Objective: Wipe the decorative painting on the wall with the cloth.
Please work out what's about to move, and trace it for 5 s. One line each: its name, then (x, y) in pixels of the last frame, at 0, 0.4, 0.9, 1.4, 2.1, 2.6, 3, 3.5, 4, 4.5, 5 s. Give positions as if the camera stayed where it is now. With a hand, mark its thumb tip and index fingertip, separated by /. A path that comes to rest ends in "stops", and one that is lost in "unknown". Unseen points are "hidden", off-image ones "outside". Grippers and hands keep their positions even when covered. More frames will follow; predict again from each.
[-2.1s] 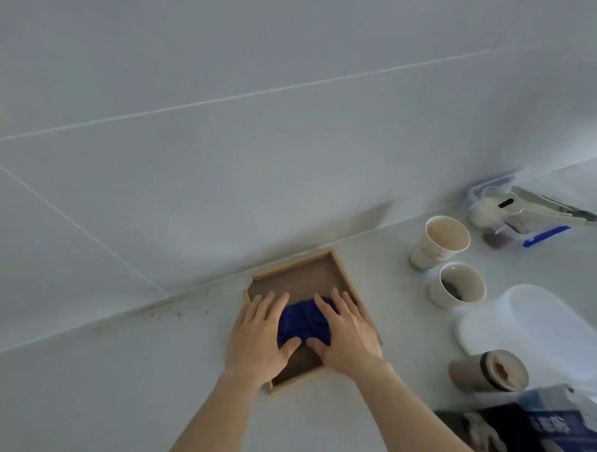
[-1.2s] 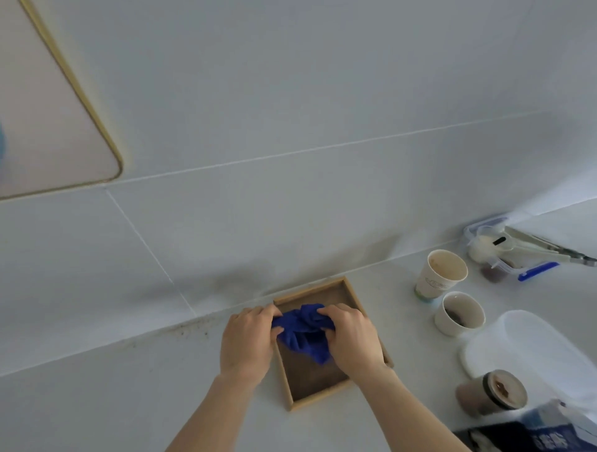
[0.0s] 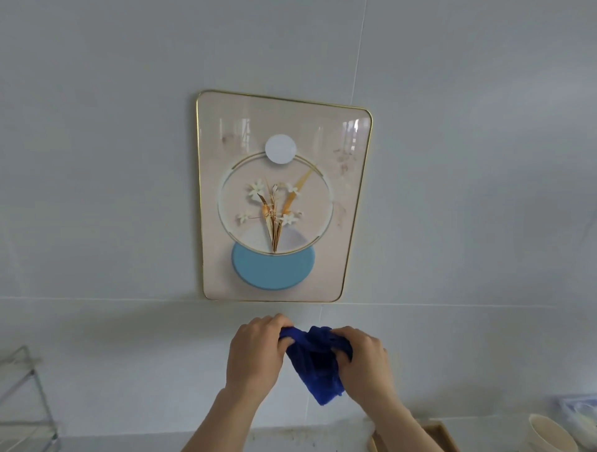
blue cloth: (316, 360) (322, 297) (361, 238) (339, 187) (332, 208) (334, 242) (337, 276) (350, 306) (381, 193) (330, 127) (332, 134)
left hand: (289, 330)/(291, 326) (310, 272)/(314, 264) (322, 229)/(317, 199) (318, 216)/(302, 175) (308, 208)/(301, 176) stops
right hand: (345, 354)/(325, 340) (342, 281)/(327, 290) (363, 228)/(365, 219) (339, 201)/(343, 166) (327, 220)/(326, 199) (340, 255)/(326, 237) (348, 296)/(327, 271) (356, 317)/(346, 293) (384, 185)/(388, 170) (321, 136)/(329, 109) (326, 143)/(328, 124)

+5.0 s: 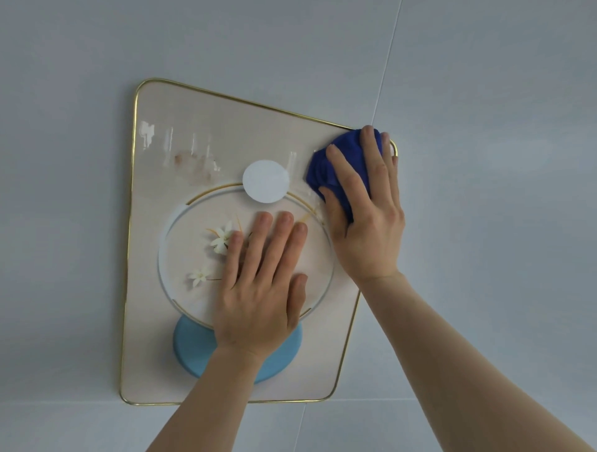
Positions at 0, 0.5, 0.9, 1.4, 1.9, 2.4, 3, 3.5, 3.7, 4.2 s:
blue cloth: (343, 168) (344, 196) (345, 239) (346, 276) (354, 305) (383, 323) (214, 113) (184, 138) (190, 141) (197, 176)
left hand: (296, 270)/(292, 222) (295, 269)/(291, 222) (295, 268)/(291, 221) (295, 267)/(291, 220) (295, 268)/(290, 222) (287, 276)/(284, 222) (179, 234)/(116, 139) (193, 238)/(127, 154) stops
right hand: (333, 179)/(338, 153) (333, 208)/(336, 183) (340, 254)/(334, 230) (352, 295)/(335, 271) (365, 336)/(343, 303) (386, 314)/(385, 279) (218, 129)/(217, 69) (159, 147)/(178, 110) (173, 152)/(181, 120) (196, 190)/(187, 164)

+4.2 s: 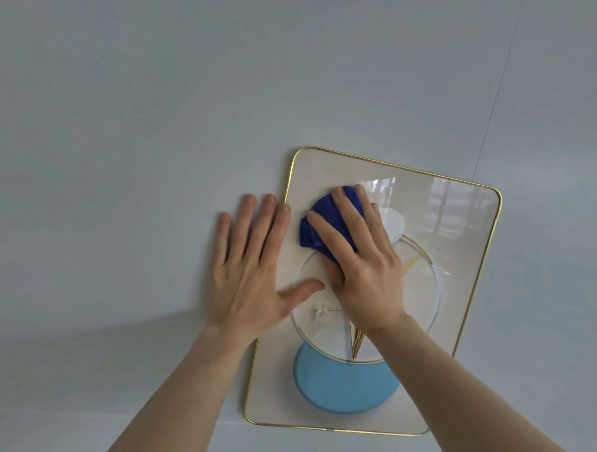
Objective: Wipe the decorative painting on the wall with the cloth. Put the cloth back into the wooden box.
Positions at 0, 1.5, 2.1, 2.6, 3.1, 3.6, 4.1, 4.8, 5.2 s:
blue cloth: (331, 222) (363, 290) (395, 343) (451, 428) outside outside outside outside outside
left hand: (317, 274)/(277, 203) (317, 275)/(284, 206) (316, 277)/(284, 206) (318, 283)/(284, 217) outside/(327, 451) outside outside outside outside
right hand: (330, 234)/(321, 211) (375, 303)/(353, 283) (422, 359)/(383, 337) outside/(441, 446) outside outside outside outside outside

